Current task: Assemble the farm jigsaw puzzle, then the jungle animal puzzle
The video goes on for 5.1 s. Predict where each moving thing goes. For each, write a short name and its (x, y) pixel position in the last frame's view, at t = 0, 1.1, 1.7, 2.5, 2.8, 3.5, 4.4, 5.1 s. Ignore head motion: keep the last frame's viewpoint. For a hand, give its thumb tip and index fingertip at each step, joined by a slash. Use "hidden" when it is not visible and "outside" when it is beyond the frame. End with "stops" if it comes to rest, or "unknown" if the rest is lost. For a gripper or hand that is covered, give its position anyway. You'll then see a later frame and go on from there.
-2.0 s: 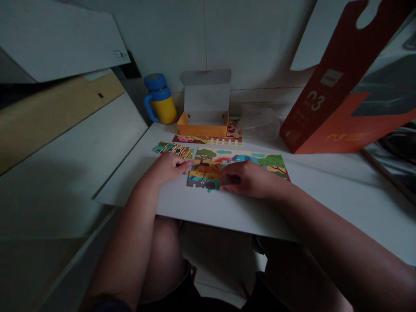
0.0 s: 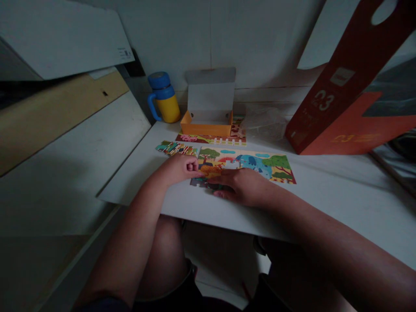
green and teal puzzle piece: hidden (164, 145) (175, 138) (196, 174) (197, 175) (213, 183) (232, 178) (212, 199)
left hand: (203, 176)/(194, 173) (169, 149)/(158, 148) (177, 143)/(170, 134) (203, 163)/(201, 161) (205, 166)/(203, 163) (222, 173)/(221, 170) (207, 148)/(196, 160) (208, 151)/(199, 161)
right hand: (217, 194)/(207, 185) (229, 173)/(223, 165) (230, 171)/(225, 166) (228, 174)/(223, 168) (228, 176)/(224, 173) (227, 178)/(226, 178) (238, 169)/(249, 180) (220, 191)/(229, 198)

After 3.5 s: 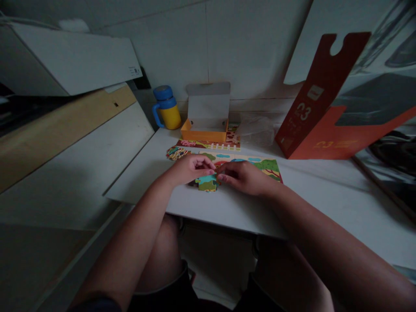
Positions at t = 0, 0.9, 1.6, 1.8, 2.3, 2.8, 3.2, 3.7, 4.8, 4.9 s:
green and teal puzzle piece: (207, 183) (225, 179) (206, 198) stops
left hand: (215, 174)/(215, 171) (203, 152)/(194, 162) (205, 155)/(196, 164) (205, 156)/(196, 165) stops
right hand: (219, 178)/(219, 179) (231, 171)/(241, 181) (214, 190)/(222, 197) (211, 191)/(219, 197) (214, 193)/(221, 194) (209, 215)/(208, 196) (207, 214)/(204, 195) (211, 211)/(210, 198) (213, 211)/(210, 192) (212, 213)/(209, 192)

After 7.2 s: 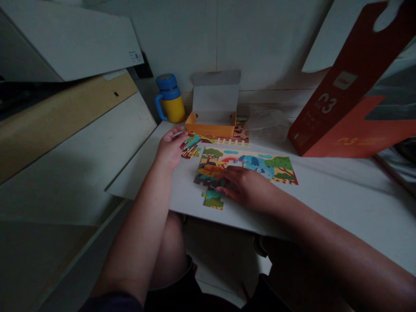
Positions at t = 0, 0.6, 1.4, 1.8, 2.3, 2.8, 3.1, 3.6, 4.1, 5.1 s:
teal corner puzzle piece with red leaves: (192, 141) (222, 159) (199, 198) (194, 194) (198, 195) stops
left hand: (190, 134)/(183, 129) (221, 158)/(218, 148) (204, 192)/(202, 184) (198, 189)/(197, 182) (202, 187)/(200, 181) (205, 186)/(197, 180) (204, 186)/(197, 180) (204, 186)/(195, 178) (207, 184)/(195, 177) (204, 193)/(197, 183)
right hand: (219, 188)/(218, 184) (230, 163)/(231, 170) (228, 168)/(232, 173) (227, 172)/(229, 177) (225, 175)/(230, 181) (225, 180)/(229, 184) (226, 183)/(230, 186) (225, 183)/(230, 188) (224, 184)/(230, 189) (219, 210)/(223, 204)

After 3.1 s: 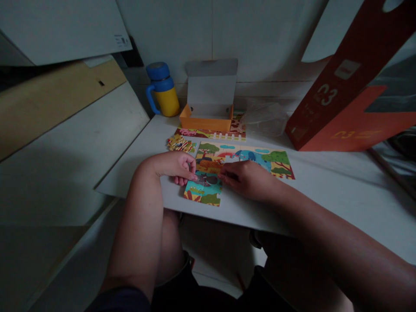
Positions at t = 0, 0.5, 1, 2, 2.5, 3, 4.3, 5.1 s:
yellow spotted puzzle piece: hidden hidden hidden hidden hidden hidden (180, 137) (220, 154)
left hand: (200, 183)/(192, 176) (200, 182)/(190, 175) (203, 180)/(190, 173) (200, 189)/(192, 179) (201, 189)/(193, 178) (194, 158)/(186, 160) (176, 144)/(173, 139) (214, 158)/(208, 155)
right hand: (222, 179)/(226, 182) (221, 179)/(226, 184) (221, 181)/(227, 185) (215, 207)/(220, 201) (216, 201)/(223, 198) (217, 190)/(222, 191) (222, 175)/(227, 179) (223, 166)/(229, 169)

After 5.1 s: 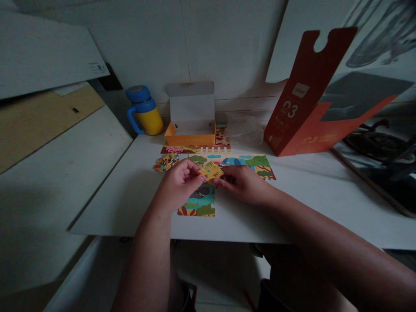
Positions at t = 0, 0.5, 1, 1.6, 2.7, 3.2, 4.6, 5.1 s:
yellow spotted puzzle piece: (210, 171) (227, 159) (226, 172) (228, 174) (253, 188) (267, 197) (271, 189) (271, 187)
left hand: (205, 176)/(198, 174) (197, 172)/(195, 175) (199, 178)/(198, 182) (199, 179)/(199, 184) stops
right hand: (214, 183)/(220, 185) (229, 155)/(233, 162) (225, 166)/(227, 165) (227, 165)/(227, 166) (255, 186)/(258, 183) (272, 193)/(273, 187) (279, 182)/(276, 173) (275, 197)/(271, 179)

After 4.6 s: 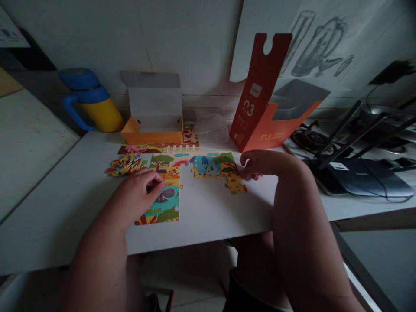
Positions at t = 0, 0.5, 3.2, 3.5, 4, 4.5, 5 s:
yellow spotted puzzle piece: (236, 185) (235, 183) (210, 195) stops
left hand: (164, 182)/(161, 186) (165, 182)/(162, 187) (88, 178)/(95, 168) (127, 166)/(132, 160) (125, 172)/(127, 172) (123, 167)/(118, 159) (133, 170)/(131, 167)
right hand: (242, 178)/(240, 170) (237, 193)/(235, 175) (216, 201)/(218, 187) stops

